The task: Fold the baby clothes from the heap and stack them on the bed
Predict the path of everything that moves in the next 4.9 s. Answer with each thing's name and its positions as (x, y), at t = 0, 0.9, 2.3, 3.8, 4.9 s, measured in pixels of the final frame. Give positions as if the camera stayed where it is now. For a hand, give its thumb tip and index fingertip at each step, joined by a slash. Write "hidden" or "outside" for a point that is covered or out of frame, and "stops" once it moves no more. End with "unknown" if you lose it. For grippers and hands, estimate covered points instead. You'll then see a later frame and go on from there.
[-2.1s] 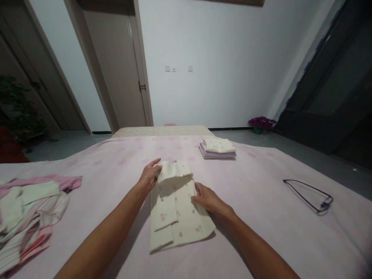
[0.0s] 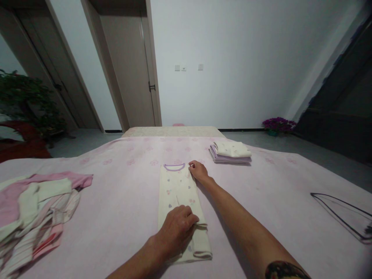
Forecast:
left hand: (193, 223)/(195, 225) (196, 229)/(193, 233) (174, 212)/(177, 213) (178, 210)/(181, 202) (154, 219)/(163, 216)
right hand: (191, 168)/(190, 165) (189, 166)/(187, 167) (189, 193)/(186, 180) (188, 174)/(186, 168) (200, 210)/(193, 209)

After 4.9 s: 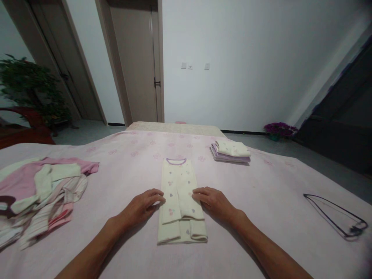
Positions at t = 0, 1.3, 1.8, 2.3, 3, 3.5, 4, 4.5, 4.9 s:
cream patterned baby shirt with purple collar: (180, 198) (180, 189) (179, 184) (178, 184) (179, 185) (179, 185) (180, 184) (179, 192) (179, 189)
left hand: (157, 205)/(165, 203) (164, 192)/(168, 196) (166, 185)/(168, 187) unknown
right hand: (200, 200)/(193, 199) (197, 189)/(189, 185) (195, 179)/(193, 183) (196, 180)/(193, 171) (195, 180)/(190, 172) (194, 194)/(190, 177) (204, 197)/(190, 182) (198, 201)/(190, 191) (194, 194)/(188, 184)

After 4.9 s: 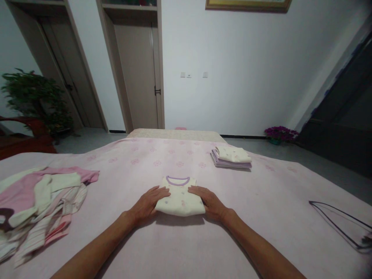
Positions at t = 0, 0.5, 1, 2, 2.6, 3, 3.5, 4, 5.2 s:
cream patterned baby shirt with purple collar: (180, 198) (180, 184) (185, 188) (187, 190) (212, 159) (237, 152) (235, 151) stops
left hand: (164, 207)/(170, 196) (169, 186)/(166, 177) (178, 191)/(178, 178) (180, 207)/(184, 203) (174, 199)/(179, 192) (178, 199)/(181, 189) (179, 199)/(182, 189) (179, 199)/(182, 190) (149, 185)/(154, 178)
right hand: (195, 204)/(189, 192) (192, 188)/(193, 178) (191, 185)/(189, 174) (200, 196)/(192, 198) (218, 163)/(220, 158) (238, 152)/(237, 146) (235, 155)/(235, 150) (229, 147)/(227, 142) (199, 192)/(198, 183)

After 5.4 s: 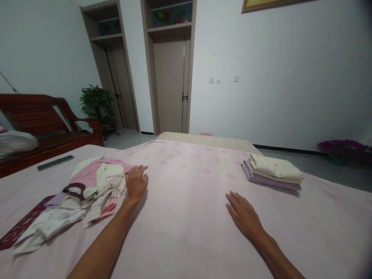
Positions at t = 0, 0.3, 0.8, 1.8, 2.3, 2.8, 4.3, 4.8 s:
pink baby shirt with cream sleeves: (91, 174) (94, 169) (122, 166) (203, 209) (206, 209) (209, 212) (245, 205) (212, 230)
left hand: (145, 174)/(147, 167) (102, 173)/(91, 169) (124, 163)/(125, 160) (184, 204)/(186, 199) (190, 202)/(191, 203) (209, 224)/(213, 226) (164, 135)/(160, 138) (177, 180)/(177, 180)
right hand: (229, 206)/(227, 197) (229, 205)/(226, 196) (230, 205)/(227, 196) (227, 219)/(219, 212) (231, 222)/(224, 220) (219, 217)/(214, 213) (343, 163)/(365, 173) (229, 182)/(229, 182)

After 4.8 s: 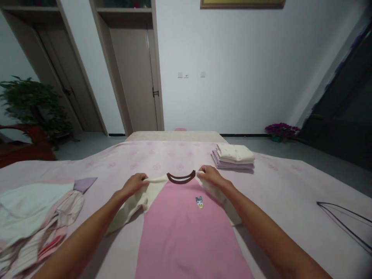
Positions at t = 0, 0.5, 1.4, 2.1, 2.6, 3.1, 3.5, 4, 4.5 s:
left hand: (147, 183)/(147, 184) (160, 182)/(160, 175) (172, 193)/(171, 183) (172, 193)/(171, 184) (172, 193)/(171, 183) (172, 193)/(171, 183) (172, 193)/(171, 183) (147, 188)/(153, 184) (112, 192)/(110, 196)
right hand: (199, 174)/(199, 174) (200, 168)/(200, 169) (248, 188)/(243, 189) (241, 175)/(239, 178) (243, 177)/(243, 177) (222, 178)/(219, 172) (207, 181)/(208, 172) (226, 181)/(229, 173) (227, 181)/(229, 174)

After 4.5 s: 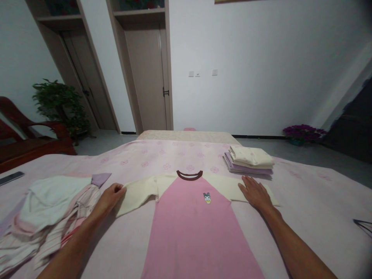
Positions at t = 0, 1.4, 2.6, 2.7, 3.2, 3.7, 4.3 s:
left hand: (126, 189)/(123, 192) (177, 183)/(174, 174) (139, 193)/(140, 183) (136, 193)/(135, 183) (127, 197)/(123, 189) (128, 201)/(131, 193) outside
right hand: (241, 186)/(243, 178) (242, 186)/(244, 179) (238, 186)/(239, 180) (227, 190)/(227, 182) (209, 208)/(211, 195) (210, 208)/(210, 197) (241, 247)/(240, 225)

